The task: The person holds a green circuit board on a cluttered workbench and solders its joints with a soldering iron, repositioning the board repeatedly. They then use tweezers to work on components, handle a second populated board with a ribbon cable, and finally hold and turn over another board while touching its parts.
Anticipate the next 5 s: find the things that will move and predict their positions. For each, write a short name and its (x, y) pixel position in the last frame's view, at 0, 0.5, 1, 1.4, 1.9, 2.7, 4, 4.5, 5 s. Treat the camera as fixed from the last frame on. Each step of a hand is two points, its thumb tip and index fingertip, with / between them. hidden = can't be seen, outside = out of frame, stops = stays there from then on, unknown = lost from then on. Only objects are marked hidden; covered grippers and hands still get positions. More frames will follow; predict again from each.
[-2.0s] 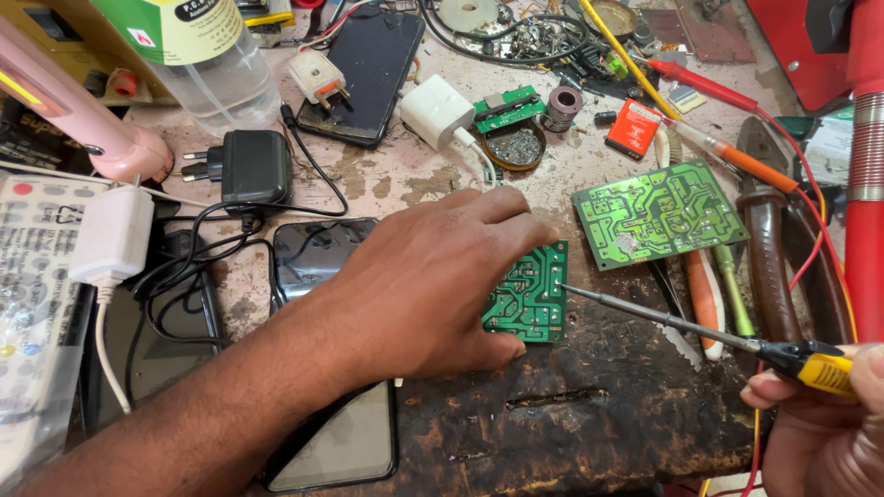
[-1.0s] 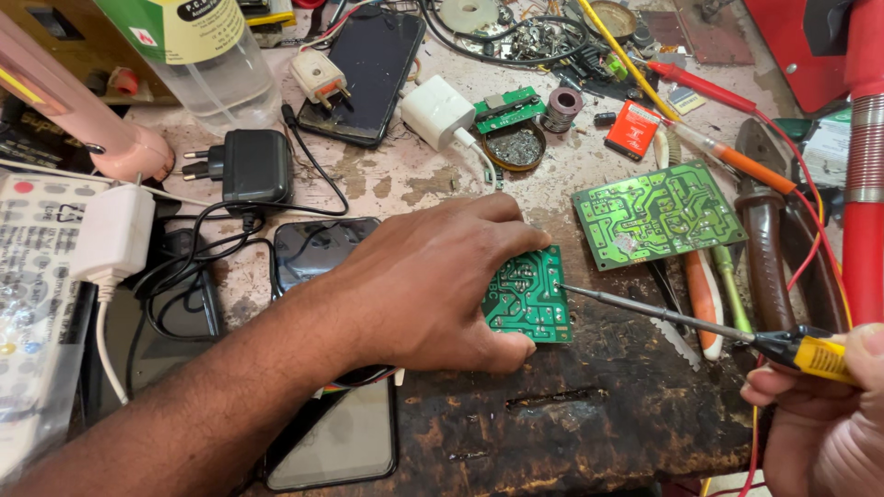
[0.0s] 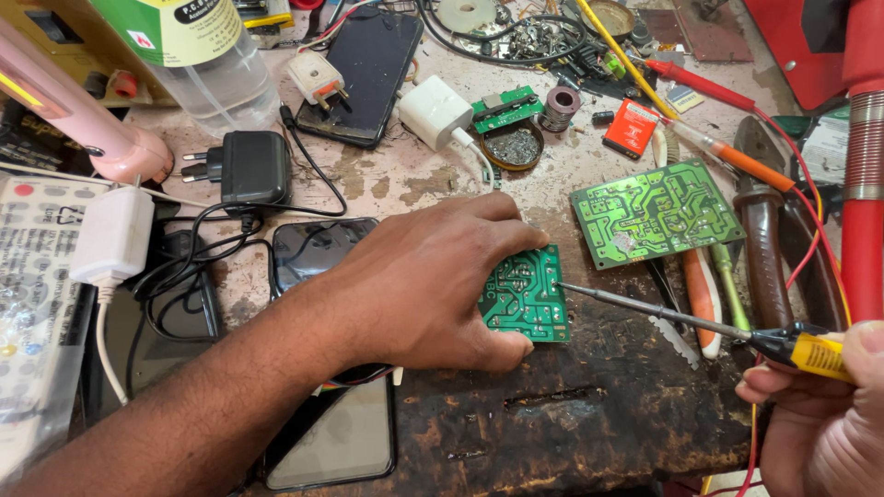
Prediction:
yellow soldering iron: (809, 352) (837, 378) (836, 377) (836, 380) (832, 388) (829, 389) (835, 392) (825, 391) (822, 389)
right hand: (863, 371)/(799, 377) (880, 417)/(827, 404) (870, 425)/(825, 402) (880, 416)/(824, 399) (883, 417)/(818, 405) (880, 410)/(816, 406) (878, 405)/(817, 417) (876, 388)/(818, 410) (876, 380)/(815, 405)

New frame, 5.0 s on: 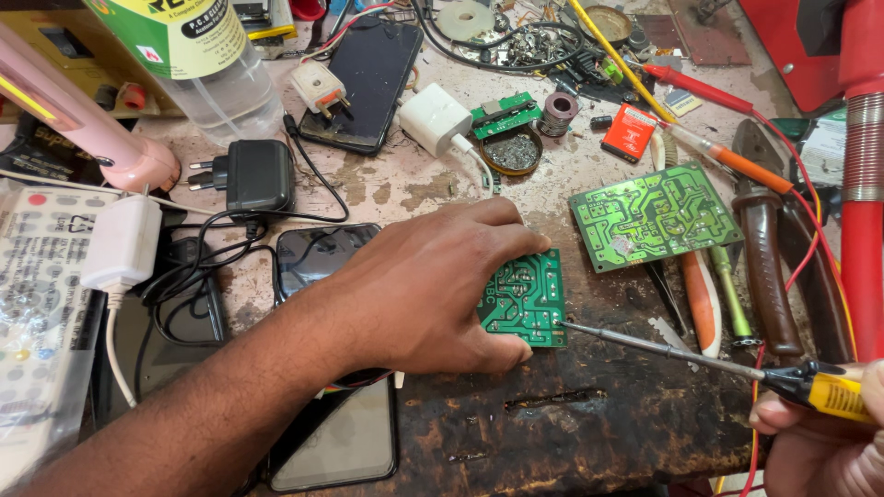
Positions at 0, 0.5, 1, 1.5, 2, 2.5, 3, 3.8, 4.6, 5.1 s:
dark green circuit board with ribbon cable: (519, 298) (520, 298) (520, 300) (520, 300) (519, 299) (520, 299) (520, 299) (523, 300) (520, 297) (526, 245)
yellow soldering iron: (827, 391) (831, 392) (834, 380) (818, 366) (812, 360) (812, 362) (811, 363) (813, 365) outside outside
left hand: (514, 356)/(537, 244) (515, 358)/(539, 244) (513, 359)/(540, 243) (514, 359)/(542, 245) (512, 358)/(540, 244) (514, 356)/(541, 243) (514, 357)/(541, 244) (515, 357)/(542, 246) (514, 356)/(537, 248) (554, 320)/(544, 170)
right hand: (881, 381)/(820, 407) (883, 387)/(821, 410) (879, 399)/(814, 405) (872, 382)/(801, 386) (870, 360)/(794, 380) (869, 356)/(795, 380) (866, 361)/(794, 382) (870, 371)/(791, 384) outside/(881, 366) outside

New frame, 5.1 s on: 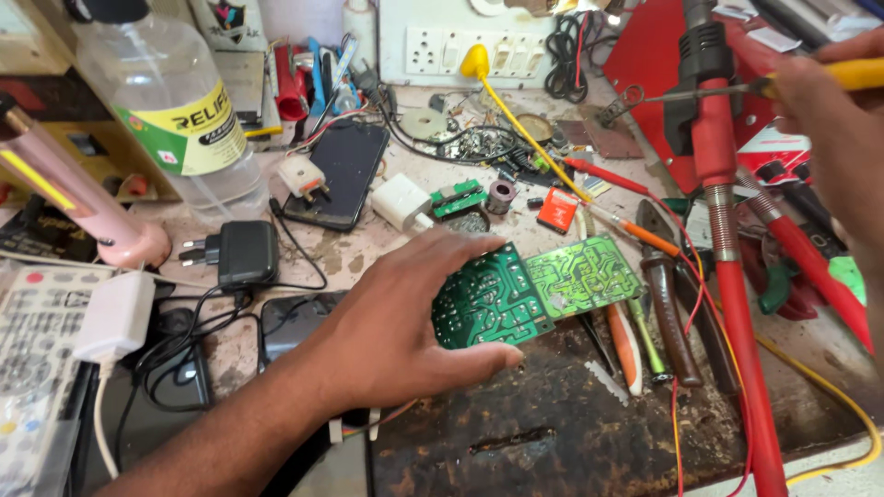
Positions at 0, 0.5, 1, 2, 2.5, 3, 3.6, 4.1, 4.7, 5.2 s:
dark green circuit board with ribbon cable: (481, 301) (495, 319) (505, 302) (511, 346) (514, 340) (514, 339) (513, 331) (515, 339) (508, 314) (500, 311)
yellow soldering iron: (801, 83) (727, 37) (679, 101) stops
left hand: (508, 364)/(491, 240) (510, 373)/(507, 251) (522, 356)/(508, 229) (522, 409)/(530, 288) (513, 402)/(529, 278) (517, 405)/(526, 274) (529, 413)/(522, 270) (523, 411)/(524, 275) (537, 391)/(491, 247) (535, 368)/(476, 249)
right hand: (799, 72)/(819, 65) (725, 18)/(733, 31) (630, 202)/(667, 146) (539, 389)/(559, 339) (541, 381)/(565, 332) (537, 380)/(557, 329) (540, 375)/(559, 318) (539, 386)/(560, 331) (556, 350)/(586, 274) (548, 337)/(589, 282)

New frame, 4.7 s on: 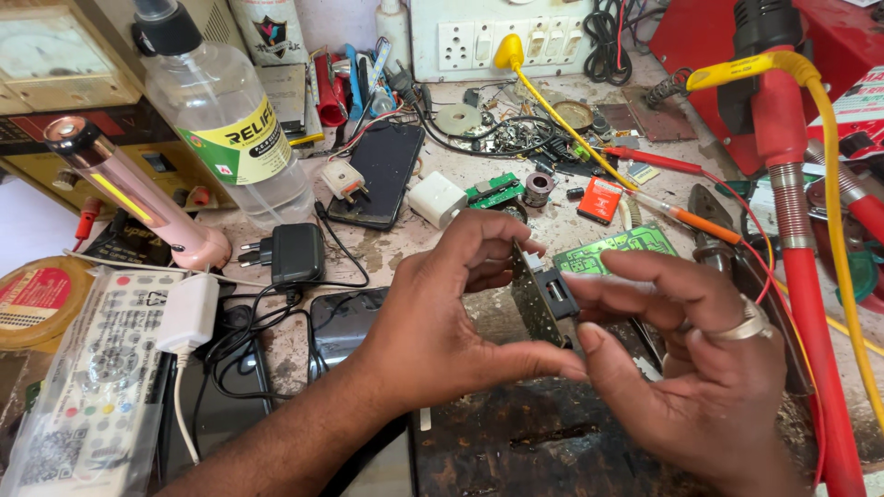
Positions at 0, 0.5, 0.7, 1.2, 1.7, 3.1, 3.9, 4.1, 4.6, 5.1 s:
dark green circuit board with ribbon cable: (539, 300) (531, 297) (530, 297) (528, 297) (524, 287) (625, 379) (674, 364) (669, 372) (690, 387) (690, 392)
left hand: (567, 376)/(521, 234) (566, 353)/(506, 235) (567, 356)/(504, 233) (567, 353)/(501, 235) (565, 343)/(499, 223) (535, 375)/(568, 338) (570, 380)/(604, 338) (560, 399)/(602, 332) (592, 415)/(621, 357) (591, 420)/(625, 364)
right hand: (588, 336)/(620, 260) (581, 323)/(623, 267) (579, 321)/(623, 275) (577, 322)/(616, 284) (579, 317)/(603, 252) (610, 423)/(658, 332) (649, 376)/(707, 308) (632, 398)/(716, 327) (633, 406)/(721, 363) (640, 421)/(737, 359)

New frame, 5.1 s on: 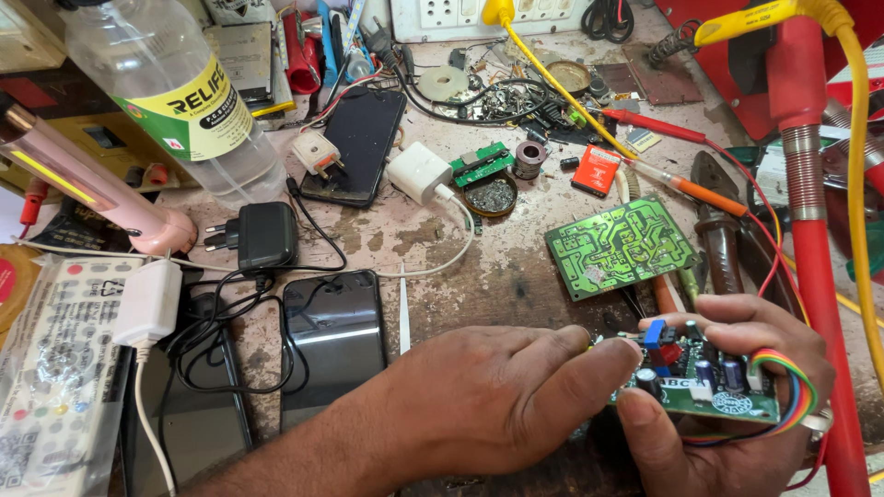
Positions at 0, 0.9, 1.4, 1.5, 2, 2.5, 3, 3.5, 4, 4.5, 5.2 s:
dark green circuit board with ribbon cable: (684, 373) (699, 394) (678, 368) (645, 335) (554, 298) (543, 368) (502, 372) (528, 355) (492, 288) (513, 306) (478, 255)
black tweezers: (631, 301) (631, 301) (631, 301) (631, 301) (631, 301) (631, 301) (631, 301) (631, 301) (639, 309) (774, 311) (550, 362)
left hand: (579, 404)/(615, 346) (602, 379)/(613, 338) (594, 404)/(610, 251) (570, 352)/(592, 219) (518, 265)/(544, 201) (543, 322)/(567, 245) (526, 308)/(530, 259) (530, 401)/(523, 322) (531, 332)/(493, 222) (534, 365)/(532, 255) (507, 259)/(499, 211)
right hand: (630, 402)/(733, 336) (665, 412)/(785, 363) (643, 409)/(754, 391) (616, 406)/(726, 370) (584, 398)/(609, 321) (585, 298)/(589, 268) (569, 355)/(548, 306) (557, 367)/(557, 338) (657, 329)/(671, 313) (777, 317)/(790, 316) (544, 376)/(563, 333)

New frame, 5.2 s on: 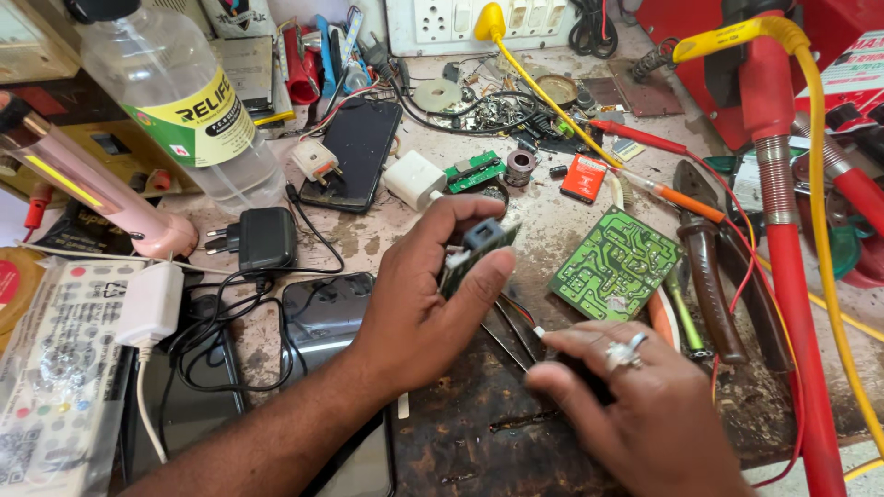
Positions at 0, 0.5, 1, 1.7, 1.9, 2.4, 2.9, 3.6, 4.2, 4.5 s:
dark green circuit board with ribbon cable: (472, 260) (493, 261) (510, 277) (530, 286) (531, 287) (532, 293) (522, 293) (512, 294) (506, 304) (501, 306)
black tweezers: (541, 359) (653, 340) (656, 349) (588, 336) (584, 331) (580, 328) hidden hidden hidden hidden
left hand: (500, 263)/(492, 217) (511, 285)/(523, 242) (521, 302)/(519, 270) (522, 303)/(518, 281) (521, 298)/(521, 278) (520, 293)/(514, 275) (550, 345)/(512, 282) (555, 312)/(514, 277) (573, 334)/(503, 282) (563, 319)/(499, 282)
right hand: (538, 378)/(556, 335) (660, 379)/(680, 307) (666, 342)/(665, 305) (605, 363)/(587, 314) (595, 359)/(583, 310) (593, 348)/(577, 307) (579, 342)/(565, 297) (571, 333)/(569, 295) (564, 332)/(567, 293) (554, 325)/(568, 295)

